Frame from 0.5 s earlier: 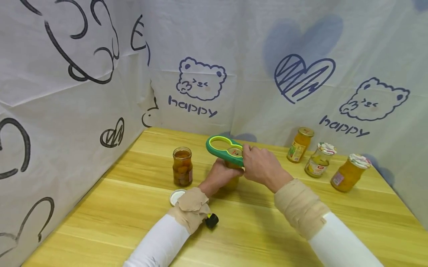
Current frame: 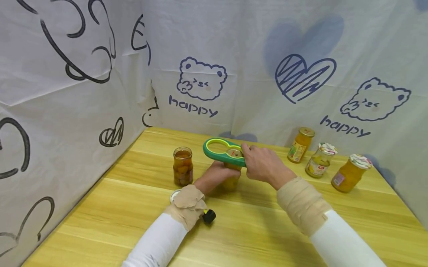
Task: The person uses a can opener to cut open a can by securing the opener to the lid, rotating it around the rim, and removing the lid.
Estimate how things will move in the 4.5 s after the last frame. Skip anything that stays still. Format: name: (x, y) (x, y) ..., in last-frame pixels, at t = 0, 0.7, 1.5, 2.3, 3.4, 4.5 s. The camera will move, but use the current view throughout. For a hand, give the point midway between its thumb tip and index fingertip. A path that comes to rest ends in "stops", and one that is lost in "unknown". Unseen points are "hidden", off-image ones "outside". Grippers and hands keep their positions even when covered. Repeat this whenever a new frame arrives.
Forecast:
green and yellow jar opener: (238, 156) (237, 159) (235, 161) (235, 159) (240, 158) (248, 156)
tall jar of pale yellow fruit: (231, 174) (229, 176) (228, 178) (228, 179) (223, 173) (216, 164)
left hand: (239, 166) (236, 172) (234, 171) (235, 172) (228, 166) (221, 159)

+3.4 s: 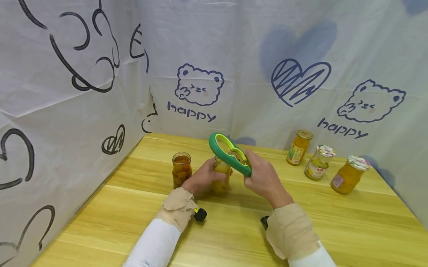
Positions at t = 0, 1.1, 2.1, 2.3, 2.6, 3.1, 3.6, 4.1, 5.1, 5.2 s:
green and yellow jar opener: (239, 162) (246, 160) (249, 160) (249, 160) (249, 161) (250, 160) (251, 158) (252, 159) (251, 164) (251, 164)
tall jar of pale yellow fruit: (221, 177) (216, 168) stops
small gold jar lid: (236, 156) hidden hidden hidden hidden hidden (247, 157) (248, 158) (243, 161) (243, 161)
left hand: (227, 170) (220, 163) (220, 155) (220, 155) (220, 154) (218, 148) (218, 144) (221, 142) (243, 153) (243, 153)
right hand: (242, 163) (246, 163) (246, 162) (246, 162) (246, 163) (246, 165) (244, 164) (243, 171) (236, 178) (236, 178)

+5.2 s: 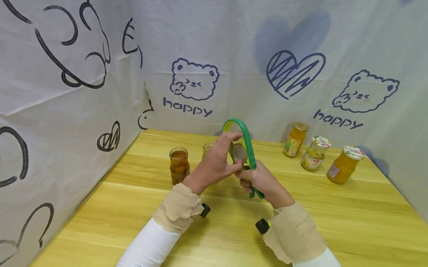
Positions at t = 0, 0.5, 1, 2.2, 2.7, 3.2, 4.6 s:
green and yellow jar opener: (247, 157) (249, 156) (249, 156) (256, 153) (266, 149) (271, 148) (273, 148)
small gold jar lid: (239, 154) (241, 152) (241, 153) (239, 155) (236, 166) (231, 189) (213, 195)
left hand: (239, 147) (239, 146) (243, 150) (244, 154) (241, 167) (231, 192) (214, 196)
right hand: (233, 172) (234, 171) (237, 172) (243, 163) (251, 158) (255, 157) (257, 157)

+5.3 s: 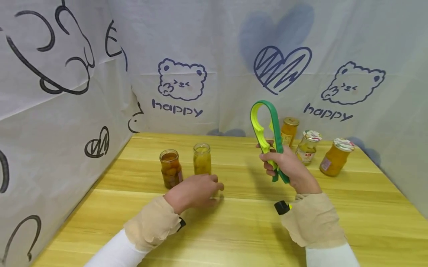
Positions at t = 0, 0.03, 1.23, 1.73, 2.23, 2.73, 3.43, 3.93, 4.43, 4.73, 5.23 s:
green and yellow jar opener: (270, 141) (271, 141) (295, 141) (308, 139) (314, 139) (319, 139) (315, 142) (313, 142) (311, 144) (308, 144) (305, 145)
tall jar of orange fruit: (288, 135) (288, 135) (288, 135) (288, 135) (288, 135) (289, 135) (290, 134) (286, 137) (281, 141) (278, 145) (274, 148)
small gold jar lid: (291, 122) (291, 122) (291, 122) (291, 122) (291, 122) (292, 121) (291, 122) (287, 124) (283, 128) (281, 132) (277, 134)
left hand: (218, 193) (220, 192) (267, 152) (273, 145) (275, 138) (285, 132) (287, 130) (284, 133) (280, 139) (277, 142) (274, 145)
right hand: (254, 151) (255, 151) (278, 150) (290, 149) (295, 146) (300, 147) (298, 149) (296, 150) (294, 151) (292, 152) (289, 154)

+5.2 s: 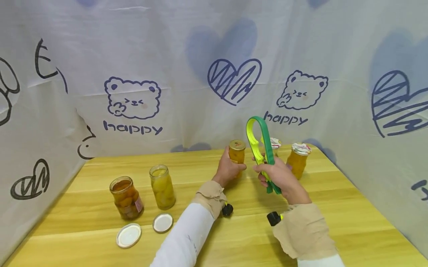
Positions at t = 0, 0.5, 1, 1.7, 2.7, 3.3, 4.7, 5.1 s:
green and yellow jar opener: (263, 154) (259, 156) (254, 159) (246, 162) (233, 169) (225, 173) (218, 175) (218, 175)
tall jar of orange fruit: (236, 159) (232, 164) (228, 170) (224, 178) (213, 189) (209, 193) (207, 196) (207, 196)
small gold jar lid: (237, 145) (233, 150) (230, 155) (225, 162) (213, 172) (209, 176) (205, 176) (206, 177)
left hand: (238, 155) (236, 160) (234, 164) (231, 170) (223, 180) (222, 184) (223, 189) (222, 188)
right hand: (250, 164) (247, 167) (243, 168) (237, 172) (225, 176) (224, 178) (225, 181) (228, 179)

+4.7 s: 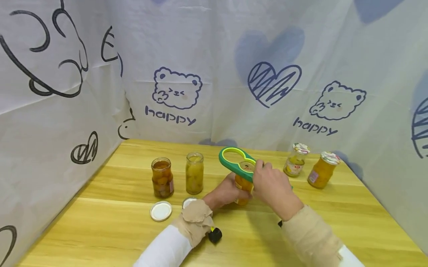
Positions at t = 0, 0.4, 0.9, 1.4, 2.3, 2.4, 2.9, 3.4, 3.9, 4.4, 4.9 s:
green and yellow jar opener: (249, 171) (249, 170) (249, 170) (250, 173) (250, 175) (250, 174) (249, 175) (246, 173) (251, 167) (257, 161) (261, 159)
tall jar of orange fruit: (243, 186) (243, 186) (244, 187) (243, 189) (242, 193) (242, 194) (242, 194) (240, 193) (234, 184) (229, 179) (224, 175)
left hand: (250, 185) (250, 184) (249, 185) (248, 188) (247, 194) (246, 194) (247, 193) (244, 193) (238, 183) (233, 176) (227, 170)
right hand: (255, 177) (258, 175) (259, 174) (258, 173) (257, 172) (257, 172) (255, 171) (253, 170) (249, 169) (250, 165) (253, 164)

